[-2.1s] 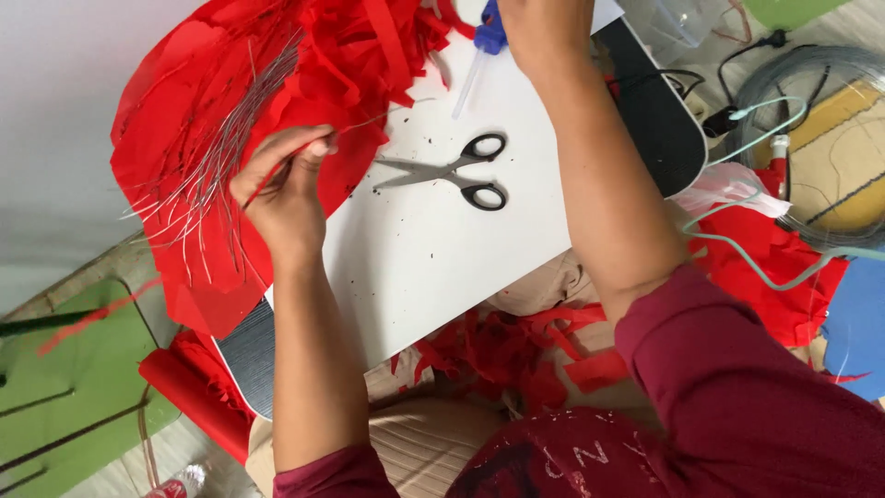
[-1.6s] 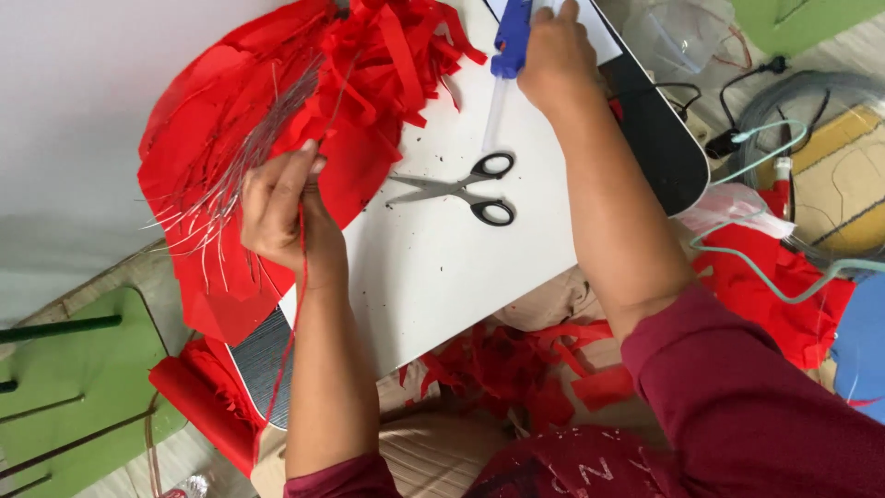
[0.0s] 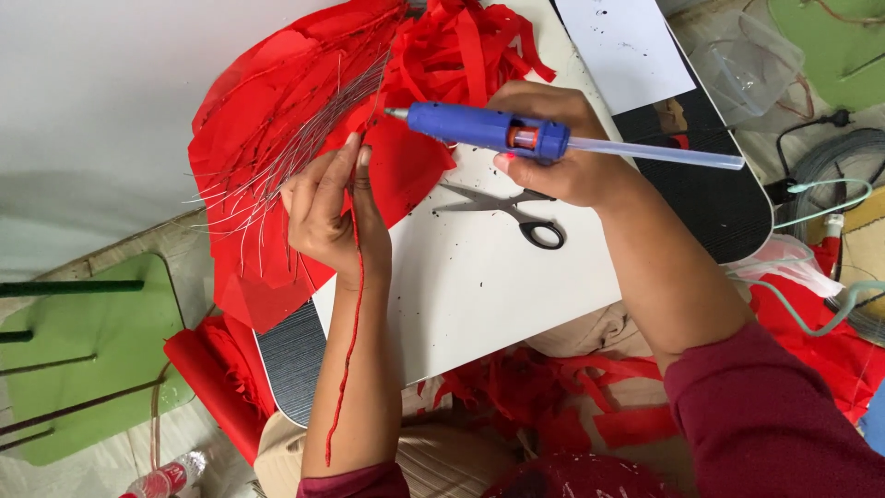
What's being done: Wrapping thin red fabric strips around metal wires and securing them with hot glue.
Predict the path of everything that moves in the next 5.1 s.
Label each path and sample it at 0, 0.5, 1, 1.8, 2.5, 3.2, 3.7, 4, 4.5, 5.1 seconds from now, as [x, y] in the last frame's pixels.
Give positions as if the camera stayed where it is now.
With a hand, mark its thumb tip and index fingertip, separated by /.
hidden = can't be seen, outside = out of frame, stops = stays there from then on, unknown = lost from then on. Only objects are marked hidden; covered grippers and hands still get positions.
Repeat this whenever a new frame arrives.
blue hot glue gun: [487, 130] [476, 145] [554, 59] [576, 85] stops
red-wrapped metal wire: [361, 266] [361, 264] [326, 232] [312, 203] [354, 240] [347, 240] [314, 196] [298, 178] [322, 246] [375, 167]
left hand: [367, 150]/[355, 137] [370, 149]/[358, 137] [368, 143]/[362, 133] [402, 153]/[401, 149] [416, 165]/[413, 153] [426, 174]/[426, 161] [412, 160]/[412, 157] [410, 162]/[414, 164] [434, 189]/[439, 176] [382, 155]/[391, 148]
right hand: [503, 169]/[488, 137] [496, 181]/[482, 153] [569, 84]/[580, 56] [437, 154]/[426, 155] [466, 143]/[456, 136] [479, 169]/[458, 168] [442, 152]/[438, 139] [440, 153]/[448, 161] [459, 182]/[455, 186] [452, 156]/[450, 154]

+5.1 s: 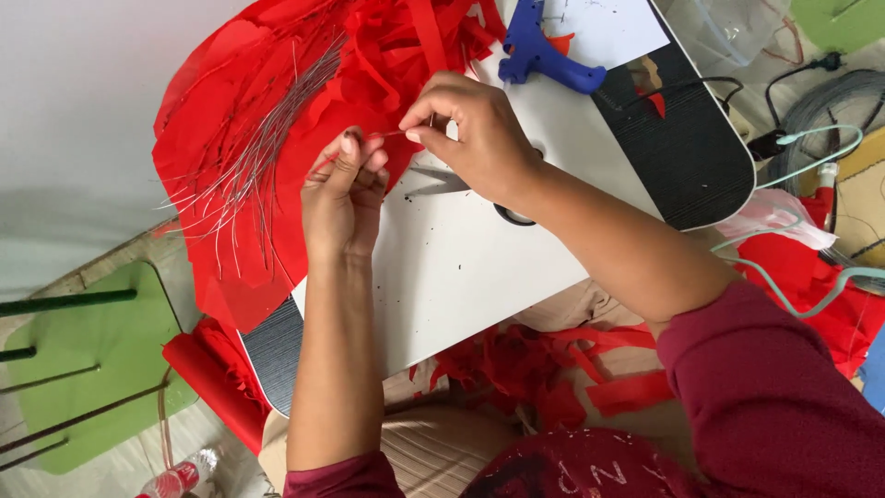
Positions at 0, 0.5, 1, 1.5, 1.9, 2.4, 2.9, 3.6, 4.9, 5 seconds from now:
red-wrapped metal wire: [339, 152] [245, 126] [226, 130] [237, 132] [263, 135] [289, 152] [348, 96] [269, 75] [238, 178] [236, 180]
left hand: [346, 140]/[357, 132] [363, 143]/[365, 131] [327, 137]/[331, 119] [339, 134]/[342, 119] [264, 137]/[281, 118] [183, 158]/[183, 135] [264, 134]/[264, 123] [306, 149]/[346, 193] [293, 147]/[306, 141] [292, 145]/[305, 138]
right hand: [415, 134]/[412, 132] [420, 147]/[421, 153] [499, 8]/[513, 80] [399, 135]/[390, 115] [413, 142]/[414, 146] [430, 141]/[432, 144] [449, 60]/[451, 70] [411, 122]/[411, 128] outside/[582, 9] [570, 35]/outside

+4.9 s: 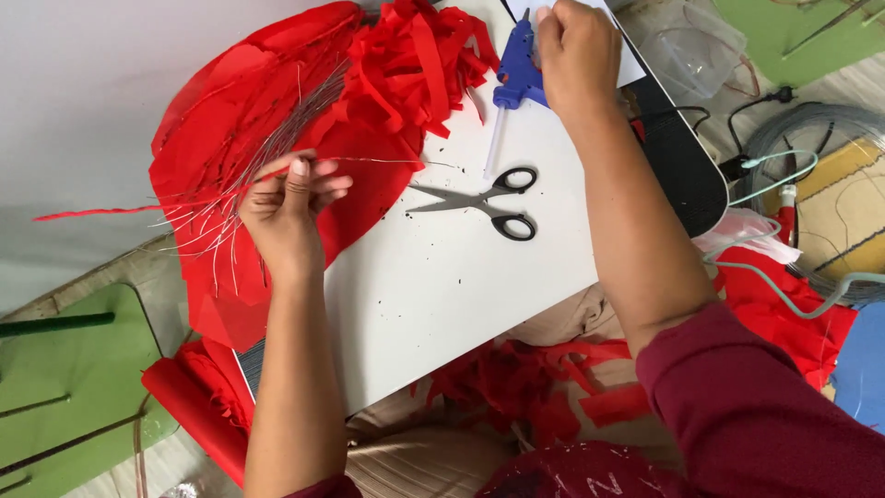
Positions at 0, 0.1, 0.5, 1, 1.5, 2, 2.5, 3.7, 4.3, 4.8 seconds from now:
blue hot glue gun: [519, 69] [519, 69] [519, 69] [519, 69] [519, 69] [519, 69] [524, 66] [403, 144] [407, 141] [403, 148]
red-wrapped metal wire: [242, 190] [239, 191] [242, 201] [272, 239] [289, 258] [265, 225] [259, 230] [248, 271] [253, 273] [262, 270]
left hand: [296, 161]/[308, 156] [296, 159]/[307, 153] [302, 165]/[308, 148] [359, 176]/[351, 166] [383, 191]/[376, 176] [349, 167]/[347, 165] [322, 161]/[324, 154] [306, 160]/[288, 153] stops
right hand: [546, 12]/[561, 43] [550, 66]/[557, 34] [521, 70]/[520, 14] [423, 150]/[422, 162] [430, 167]/[431, 179] [515, 40]/[507, 41] [550, 99]/[550, 60] [417, 172]/[412, 175] [417, 170]/[421, 174] [415, 173]/[424, 183]

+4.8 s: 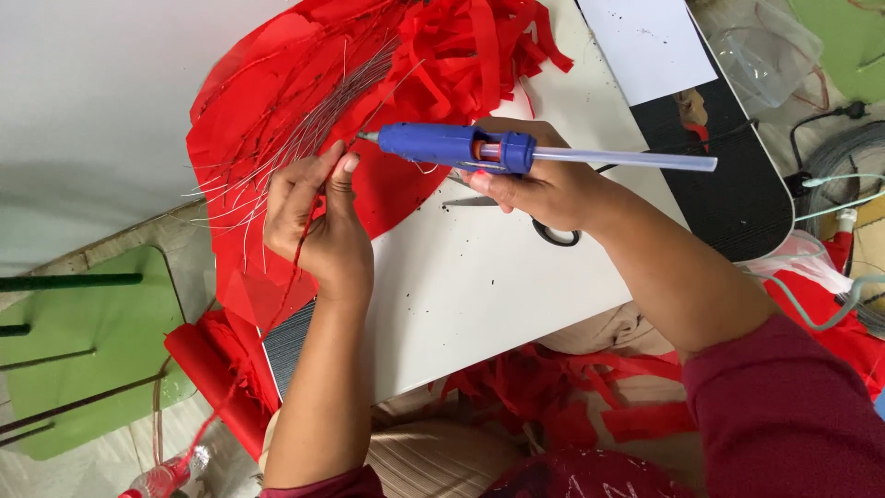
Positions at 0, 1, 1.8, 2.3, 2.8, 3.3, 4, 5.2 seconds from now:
blue hot glue gun: [456, 145] [457, 143] [458, 151] [465, 143] [462, 148] [465, 149] [617, 55] [637, 83]
red-wrapped metal wire: [296, 263] [261, 234] [239, 226] [259, 252] [267, 257] [262, 254] [235, 239] [227, 248]
left hand: [353, 149]/[336, 141] [343, 147]/[336, 142] [349, 153]/[338, 148] [351, 154]/[333, 145] [358, 156]/[341, 149] [356, 157]/[339, 149] [298, 148]/[295, 146] [299, 140]/[288, 131]
right hand: [467, 174]/[475, 185] [471, 173]/[486, 191] [472, 178]/[481, 191] [480, 168]/[497, 186] [474, 179]/[497, 192] [481, 182]/[480, 177] [625, 102]/[660, 38] [581, 20]/outside

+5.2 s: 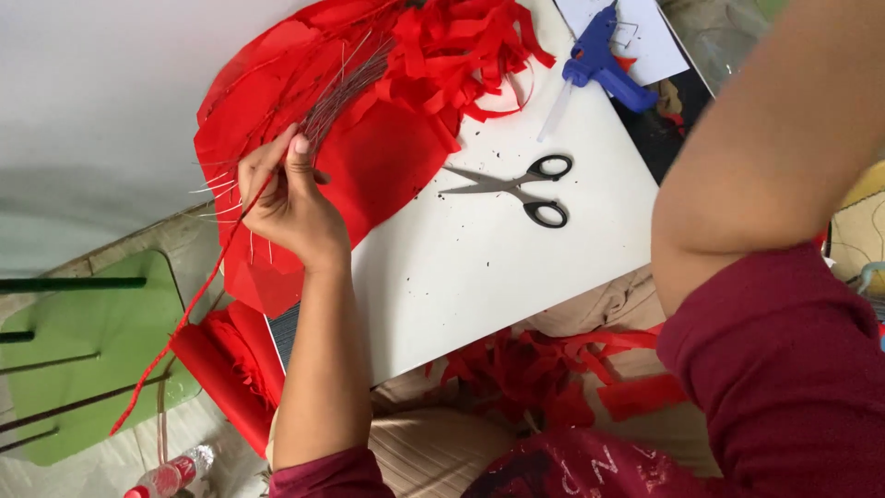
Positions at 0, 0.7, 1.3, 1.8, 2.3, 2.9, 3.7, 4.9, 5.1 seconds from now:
red-wrapped metal wire: [232, 232] [294, 244] [315, 256] [296, 255] [266, 217] [250, 189] [243, 160] [241, 158] [240, 153]
thin red fabric strip: hidden [434, 195] [450, 203] [446, 148] [414, 148] [404, 160] [383, 217] [429, 184] [416, 159]
left hand: [299, 132]/[289, 123] [365, 156]/[357, 147] [379, 160]/[368, 156] [378, 165]/[371, 166] [378, 161]/[378, 164] [381, 156]/[374, 160] [343, 148]/[342, 172] [363, 154]/[364, 162] [371, 160]/[369, 163]
right hand: [551, 11]/outside [393, 150]/[404, 137] [404, 148]/[420, 138] [394, 148]/[432, 140] [392, 146]/[391, 137] [384, 160]/[392, 140] [416, 192]/[398, 146] [425, 164]/[407, 128] [407, 169]/[398, 157]

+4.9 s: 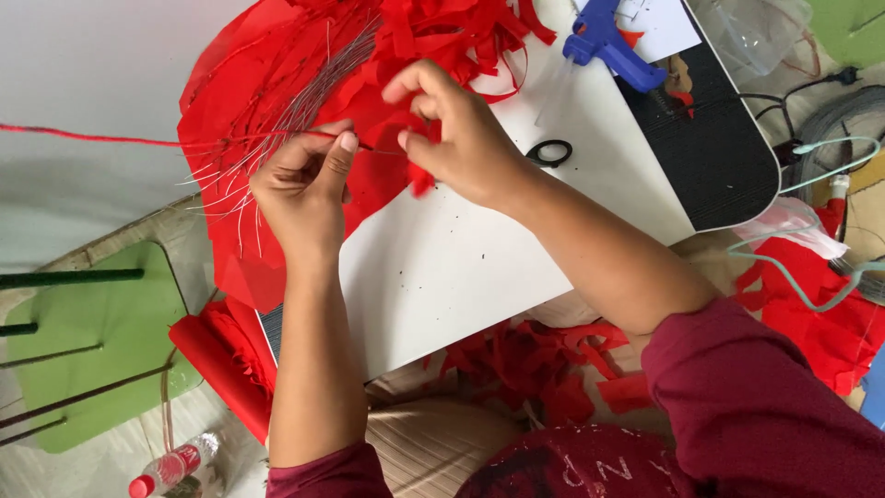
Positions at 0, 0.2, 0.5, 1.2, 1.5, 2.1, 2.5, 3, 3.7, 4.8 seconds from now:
blue hot glue gun: [603, 39] [603, 39] [603, 39] [603, 39] [603, 39] [604, 24] outside [397, 102] [404, 95] [407, 95]
red-wrapped metal wire: [214, 144] [213, 138] [213, 151] [222, 140] [221, 128] [242, 172] [215, 198] [215, 226] [223, 233] [223, 230]
thin red fabric strip: [416, 169] [402, 142] [403, 155] [417, 140] [414, 144] hidden hidden hidden hidden hidden
left hand: [347, 137]/[349, 146] [356, 143]/[354, 147] [353, 135]/[349, 149] [371, 159]/[358, 161] [370, 155]/[358, 147] [332, 129]/[335, 118] [304, 126]/[300, 114] [282, 123]/[267, 112] stops
right hand: [412, 147]/[391, 108] [393, 152]/[382, 140] [388, 156]/[382, 158] [390, 157]/[391, 153] [390, 161]/[397, 155] [627, 60]/[651, 19] [588, 8]/outside [419, 151]/[435, 173] [424, 144]/[445, 173] [433, 147]/[446, 164]

